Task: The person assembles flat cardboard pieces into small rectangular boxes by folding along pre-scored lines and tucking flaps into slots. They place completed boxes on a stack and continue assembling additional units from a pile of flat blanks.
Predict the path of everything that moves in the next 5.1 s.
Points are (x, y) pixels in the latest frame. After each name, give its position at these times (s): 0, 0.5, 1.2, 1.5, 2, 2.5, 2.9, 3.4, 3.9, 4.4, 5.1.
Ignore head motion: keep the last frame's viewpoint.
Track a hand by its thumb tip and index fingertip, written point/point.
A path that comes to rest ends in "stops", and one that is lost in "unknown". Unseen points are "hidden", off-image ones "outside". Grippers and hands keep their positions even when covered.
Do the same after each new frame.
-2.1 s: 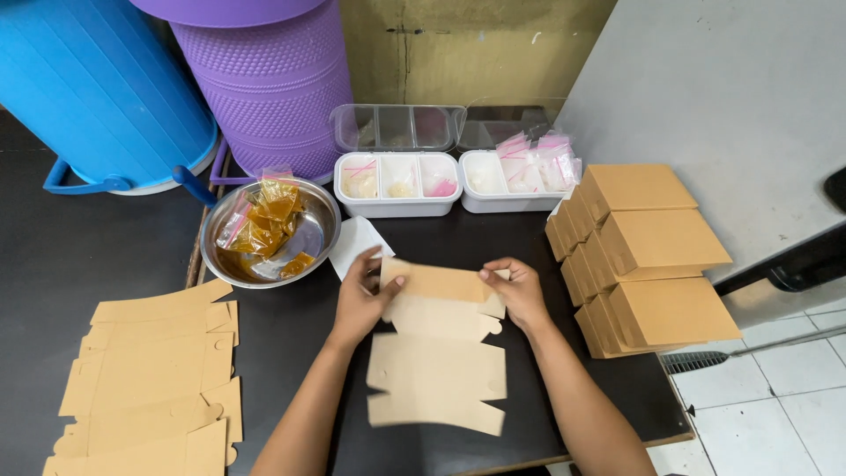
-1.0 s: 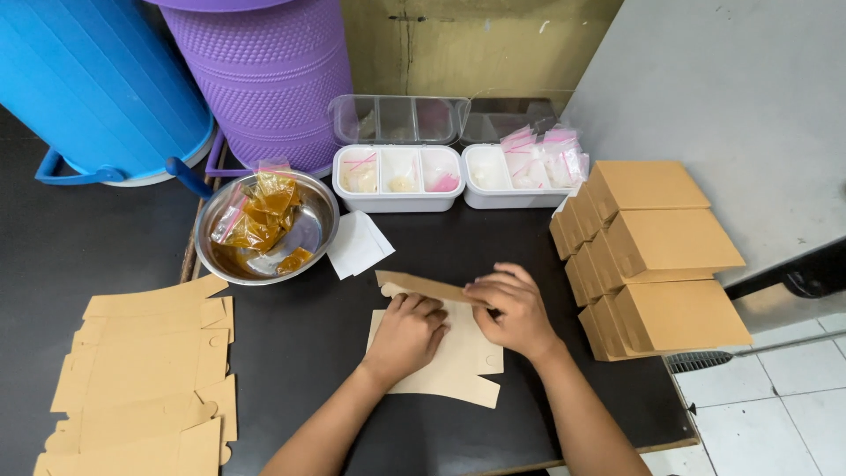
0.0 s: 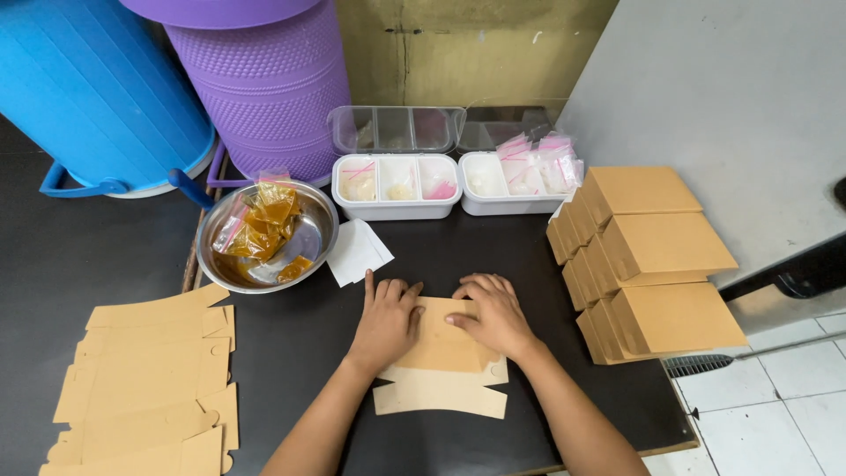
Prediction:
brown cardboard box blank: (442, 352) (451, 374) (460, 367) (466, 372) (466, 378) (454, 375) (446, 369) (447, 377) (433, 381) (442, 368) (454, 330)
left hand: (422, 307)/(420, 289) (423, 332)/(422, 328) (438, 313)/(435, 310) (448, 325)/(441, 326) (443, 324)/(441, 322) (432, 317)/(431, 315) (425, 311)/(424, 309) (425, 317)/(420, 309) (442, 323)/(435, 331) (419, 306)/(413, 318) (402, 295)/(418, 287)
right hand: (451, 321)/(456, 300) (467, 326)/(461, 304) (452, 309)/(450, 312) (451, 324)/(449, 321) (465, 329)/(466, 335) (465, 324)/(473, 333) (472, 321)/(481, 331) (472, 325)/(477, 334) (456, 332)/(464, 339) (471, 320)/(477, 327) (493, 278)/(487, 281)

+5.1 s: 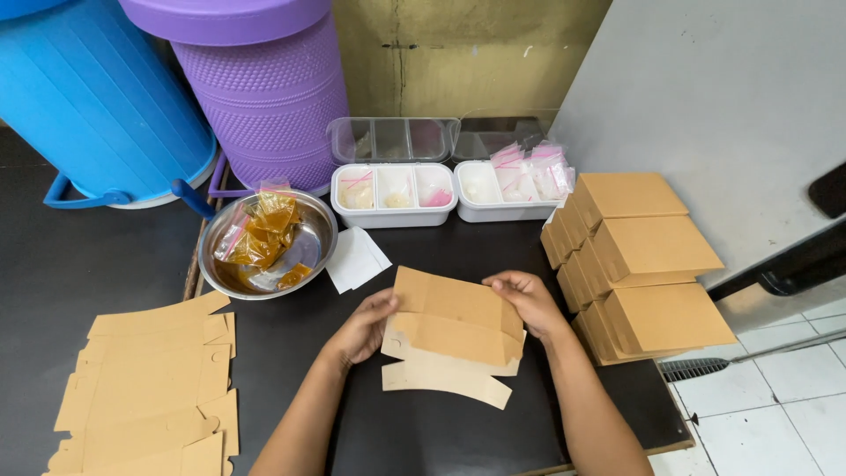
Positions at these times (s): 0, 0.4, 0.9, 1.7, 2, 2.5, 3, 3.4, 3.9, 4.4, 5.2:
brown cardboard box blank: (452, 333) (445, 329) (441, 270) (450, 272) (456, 273) (454, 271) (471, 273) (477, 301) (425, 360) (441, 364) (447, 379)
left hand: (400, 299)/(416, 291) (398, 292)/(408, 282) (383, 281)/(390, 260) (445, 327)/(395, 257) (441, 327)/(410, 259) (448, 340)/(417, 267) (433, 343)/(459, 311) (429, 308)/(421, 280) (399, 340)/(406, 331) (421, 330)/(417, 320) (426, 327)/(426, 334)
right hand: (489, 282)/(484, 285) (526, 254)/(489, 259) (463, 300)/(463, 274) (458, 302)/(461, 271) (459, 308)/(464, 269) (464, 307)/(455, 292) (472, 302)/(478, 269) (503, 300)/(492, 280) (509, 294)/(483, 261) (468, 337)/(475, 331) (453, 331)/(454, 335)

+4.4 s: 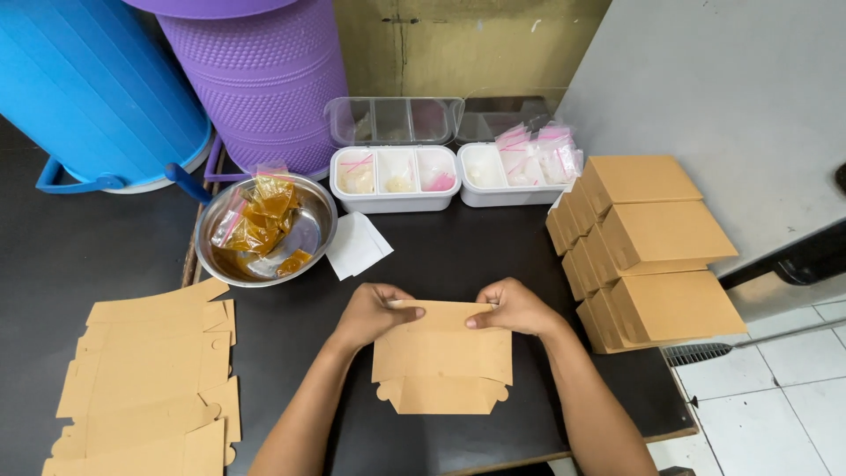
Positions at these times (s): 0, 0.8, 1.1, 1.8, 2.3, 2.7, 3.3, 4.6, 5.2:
brown cardboard box blank: (443, 354) (449, 370) (444, 375) (430, 368) (425, 372) (424, 364) (437, 354) (431, 278) (463, 273)
left hand: (423, 320)/(419, 310) (428, 317)/(428, 324) (431, 320)/(432, 326) (436, 313)/(435, 318) (437, 310)/(436, 315) (435, 306)/(432, 312) (423, 296)/(421, 307) (386, 275)/(398, 274) (414, 290)/(422, 275)
right hand: (471, 327)/(478, 320) (456, 321)/(457, 325) (455, 322)/(455, 329) (451, 315)/(455, 321) (452, 316)/(456, 321) (453, 311)/(454, 312) (462, 302)/(462, 301) (484, 331)/(457, 276) (469, 292)/(476, 262)

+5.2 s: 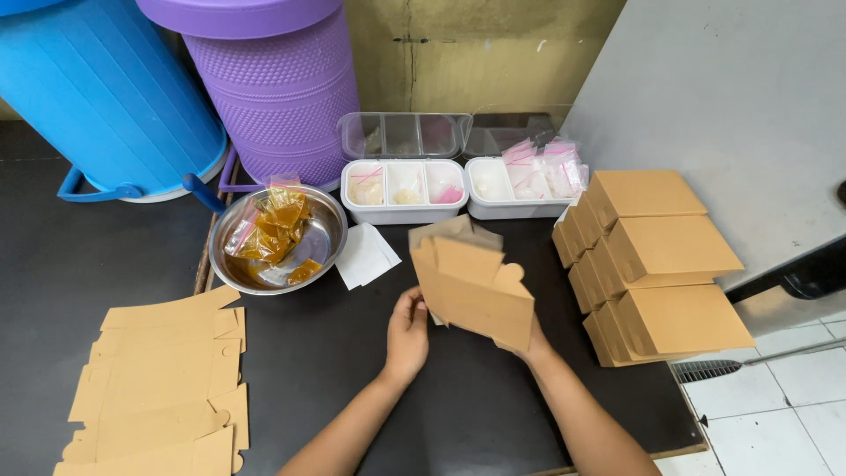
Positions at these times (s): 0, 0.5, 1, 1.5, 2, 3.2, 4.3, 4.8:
brown cardboard box blank: (469, 284) (436, 333) (439, 350) (456, 396) (458, 399) (447, 384) (473, 397) (472, 398)
left hand: (421, 300)/(430, 286) (357, 273)/(419, 273) (423, 296)/(418, 286) (436, 322)/(435, 312) (430, 329)/(433, 332) (424, 302)/(421, 301) (449, 319)/(448, 315) (449, 320)/(447, 314)
right hand: (475, 302)/(482, 273) (500, 280)/(516, 261) (494, 283)/(493, 264) (474, 328)/(466, 291) (474, 325)/(472, 317) (485, 300)/(485, 306) (477, 318)/(476, 323) (456, 322)/(454, 319)

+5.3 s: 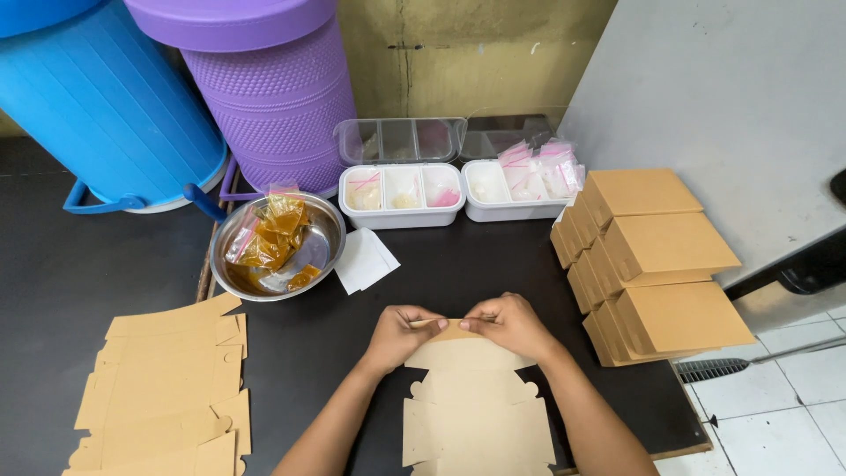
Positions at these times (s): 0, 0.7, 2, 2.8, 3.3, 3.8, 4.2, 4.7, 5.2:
brown cardboard box blank: (473, 399) (455, 389) (447, 388) (450, 357) (450, 367) (456, 380) (454, 376) stops
left hand: (447, 325)/(446, 319) (426, 308)/(426, 304) outside/(469, 434) (409, 280)/(407, 282) (413, 285)/(409, 289) (426, 296)/(421, 301) (416, 297)/(412, 305) stops
right hand: (464, 324)/(461, 325) (489, 308)/(486, 309) (484, 304)/(474, 301) (513, 262)/(494, 259) (504, 273)/(486, 273) (485, 292)/(489, 294) (481, 295)/(486, 297) (486, 288)/(487, 290) (485, 286)/(485, 284)

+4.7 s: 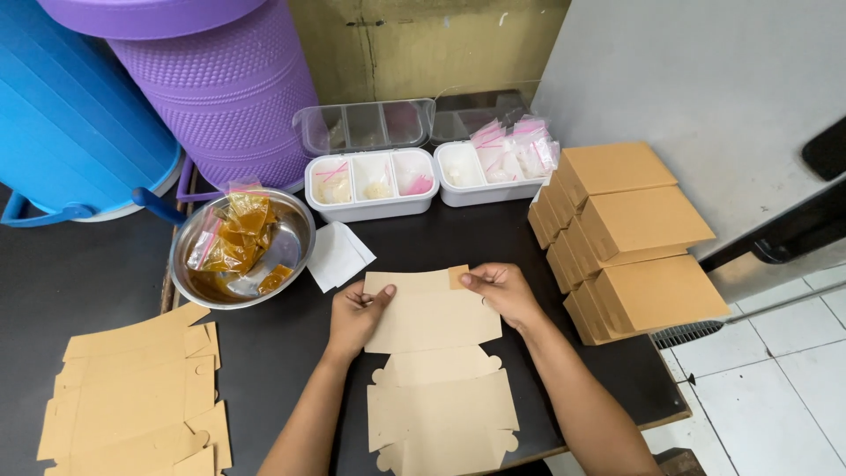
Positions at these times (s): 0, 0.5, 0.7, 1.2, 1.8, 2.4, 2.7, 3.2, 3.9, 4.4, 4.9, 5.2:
brown cardboard box blank: (438, 366) (438, 366) (438, 365) (439, 366) (437, 370) (440, 370) (442, 367) (437, 359) (433, 348) (427, 346) (419, 341) (417, 340)
left hand: (392, 291)/(388, 299) (393, 291)/(389, 297) (390, 289)/(388, 295) (392, 292)/(400, 288) (392, 288)/(394, 289) (395, 292)/(396, 292) (400, 293)/(400, 292) (402, 297)/(395, 283) (389, 290)/(387, 278) (390, 287)/(388, 280) (380, 282)/(380, 276) (375, 284)/(375, 278)
right hand: (462, 278)/(464, 280) (461, 276)/(461, 274) (460, 275)/(460, 274) (461, 272)/(460, 276) (455, 279)/(454, 281) (457, 275)/(455, 277) (459, 272)/(457, 275) (464, 270)/(464, 270) (457, 275)/(451, 277) (456, 278)/(448, 286) (449, 289)/(452, 305) (445, 292)/(455, 309)

